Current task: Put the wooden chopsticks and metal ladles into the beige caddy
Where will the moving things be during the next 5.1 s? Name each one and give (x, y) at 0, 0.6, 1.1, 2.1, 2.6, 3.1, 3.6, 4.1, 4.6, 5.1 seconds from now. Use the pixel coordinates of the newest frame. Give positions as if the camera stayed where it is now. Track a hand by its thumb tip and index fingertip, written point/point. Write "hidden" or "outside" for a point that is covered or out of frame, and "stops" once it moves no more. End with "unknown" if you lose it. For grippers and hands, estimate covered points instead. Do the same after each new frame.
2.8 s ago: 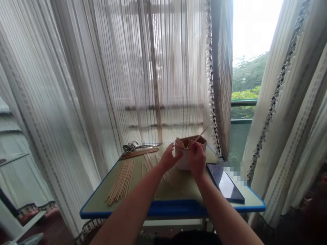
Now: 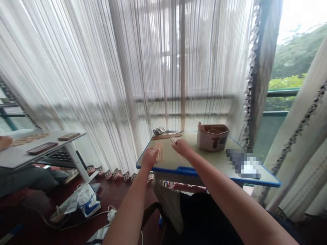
wooden chopstick: (173, 141) (219, 117) (203, 126) (201, 127) hidden hidden hidden hidden hidden hidden
left hand: (157, 149)/(153, 148) (163, 145)/(162, 143) (196, 133)/(197, 131) (197, 137)/(198, 133) (197, 136)/(198, 134) (194, 134)/(194, 131) (162, 139)/(161, 136) (153, 145)/(155, 142) (153, 145)/(153, 142) (154, 145)/(154, 145)
right hand: (175, 145)/(176, 147) (212, 121)/(210, 123) (207, 128)/(205, 127) (206, 130)/(205, 129) (205, 130)/(204, 128) (201, 136)/(202, 129) (182, 150)/(180, 150) (164, 157)/(164, 157) (172, 157)/(169, 155) (171, 156)/(170, 156)

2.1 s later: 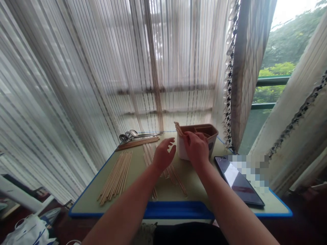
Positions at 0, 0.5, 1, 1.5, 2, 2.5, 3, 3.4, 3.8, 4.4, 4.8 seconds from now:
wooden chopstick: hidden hidden hidden hidden hidden hidden hidden (135, 167) (134, 155) (212, 106) (200, 118)
left hand: (174, 146)/(175, 140) (174, 146)/(175, 142) (170, 143)/(171, 138) (123, 154)/(123, 149) (111, 164)/(115, 158) (111, 164)/(113, 159) (112, 164)/(115, 162) (111, 163)/(114, 162) (107, 159)/(109, 155) (181, 147)/(171, 135) (177, 147)/(173, 138)
right hand: (185, 136)/(185, 134) (184, 137)/(183, 132) (179, 147)/(179, 137) (151, 172)/(149, 172) (122, 187)/(126, 185) (136, 184)/(135, 179) (137, 180)/(136, 179) (138, 177)/(139, 175) (137, 174)/(137, 171) (197, 117)/(197, 117) (191, 129)/(189, 129)

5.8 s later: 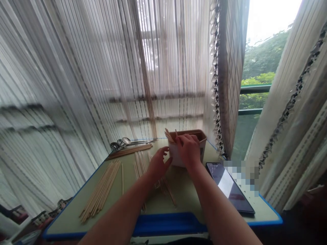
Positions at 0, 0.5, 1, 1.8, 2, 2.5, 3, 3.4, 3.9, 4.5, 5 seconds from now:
wooden chopstick: (177, 135) (170, 137) hidden hidden hidden hidden hidden hidden hidden hidden hidden
wooden chopstick: (123, 178) (123, 178) (123, 178) (131, 164) (144, 142) (199, 126) (171, 128) (170, 136) hidden hidden hidden
left hand: (171, 158)/(169, 148) (171, 157)/(170, 149) (117, 171)/(116, 163) (104, 188)/(102, 178) (106, 190)/(106, 182) (153, 157)/(151, 147) (169, 152)/(167, 143) (170, 156)/(169, 144) (137, 166)/(137, 158) (102, 185)/(103, 178) (101, 189)/(106, 177)
right hand: (178, 138)/(177, 139) (175, 140)/(174, 141) (148, 166)/(148, 161) (130, 171)/(131, 173) (143, 161)/(144, 155) (187, 136)/(184, 132) (175, 139)/(174, 138) (175, 142)/(173, 141) (164, 160)/(162, 152) (157, 167)/(156, 163) (106, 196)/(110, 194)

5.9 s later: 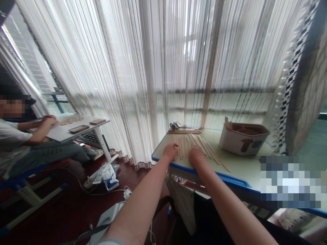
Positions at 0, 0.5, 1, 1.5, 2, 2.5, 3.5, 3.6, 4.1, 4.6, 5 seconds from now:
wooden chopstick: (190, 144) (193, 143) (193, 138) (270, 115) (242, 113) (235, 115) hidden hidden hidden hidden hidden
bunch of wooden chopsticks: (228, 125) (228, 125) (228, 125) (228, 125) (228, 125) (228, 125) (228, 125) (228, 121) (230, 122) (235, 121) (238, 119)
left hand: (176, 149)/(178, 147) (179, 150)/(180, 148) (179, 150)/(179, 145) (218, 133)/(213, 127) (229, 135)/(223, 127) (229, 136)/(227, 129) (228, 137)/(228, 129) stops
right hand: (192, 150)/(191, 148) (196, 146)/(196, 138) (193, 142)/(190, 140) (256, 126)/(250, 124) (235, 122)/(235, 126) (233, 121)/(232, 125) (228, 123)/(231, 111) (223, 124)/(227, 113) (226, 118)/(228, 121) (228, 118)/(231, 116) (231, 114)/(234, 119)

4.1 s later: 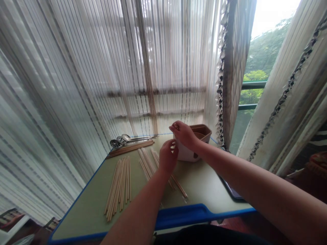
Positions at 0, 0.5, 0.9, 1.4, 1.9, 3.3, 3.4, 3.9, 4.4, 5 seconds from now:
wooden chopstick: hidden hidden hidden hidden hidden hidden hidden (132, 173) (164, 138) (200, 112)
bunch of wooden chopsticks: (176, 129) (181, 126) (183, 125) (179, 128) (177, 128) (179, 131) stops
left hand: (176, 147)/(177, 140) (176, 147)/(177, 141) (176, 146)/(176, 141) (174, 145)/(175, 141) (168, 146)/(170, 140) (109, 176)/(110, 170) (109, 176)/(109, 170) (106, 173)/(111, 176) (105, 172)/(109, 169) (177, 142)/(169, 135)
right hand: (171, 126)/(174, 129) (173, 125)/(176, 122) (174, 120)/(179, 125) (171, 130)/(175, 127) (170, 132)/(173, 126) (132, 192)/(135, 191) (132, 194)/(136, 190) (139, 185)/(140, 181) (169, 163)/(169, 162) (190, 126)/(188, 128)

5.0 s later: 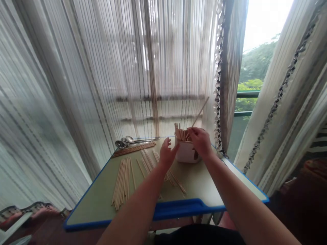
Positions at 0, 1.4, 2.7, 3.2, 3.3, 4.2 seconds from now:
wooden chopstick: (198, 116) (181, 130) hidden hidden hidden hidden
wooden chopstick: (133, 174) (133, 174) (139, 173) (142, 168) (142, 168) (139, 171)
left hand: (178, 143)/(170, 137) (182, 148)/(176, 140) (128, 170)/(126, 167) (121, 167)/(121, 164) (120, 167)/(120, 164) (118, 168)/(119, 165)
right hand: (190, 128)/(187, 131) (187, 135)/(182, 132) (151, 181)/(147, 178) (153, 176)/(153, 178) (152, 174)/(151, 176) (155, 173)/(152, 175)

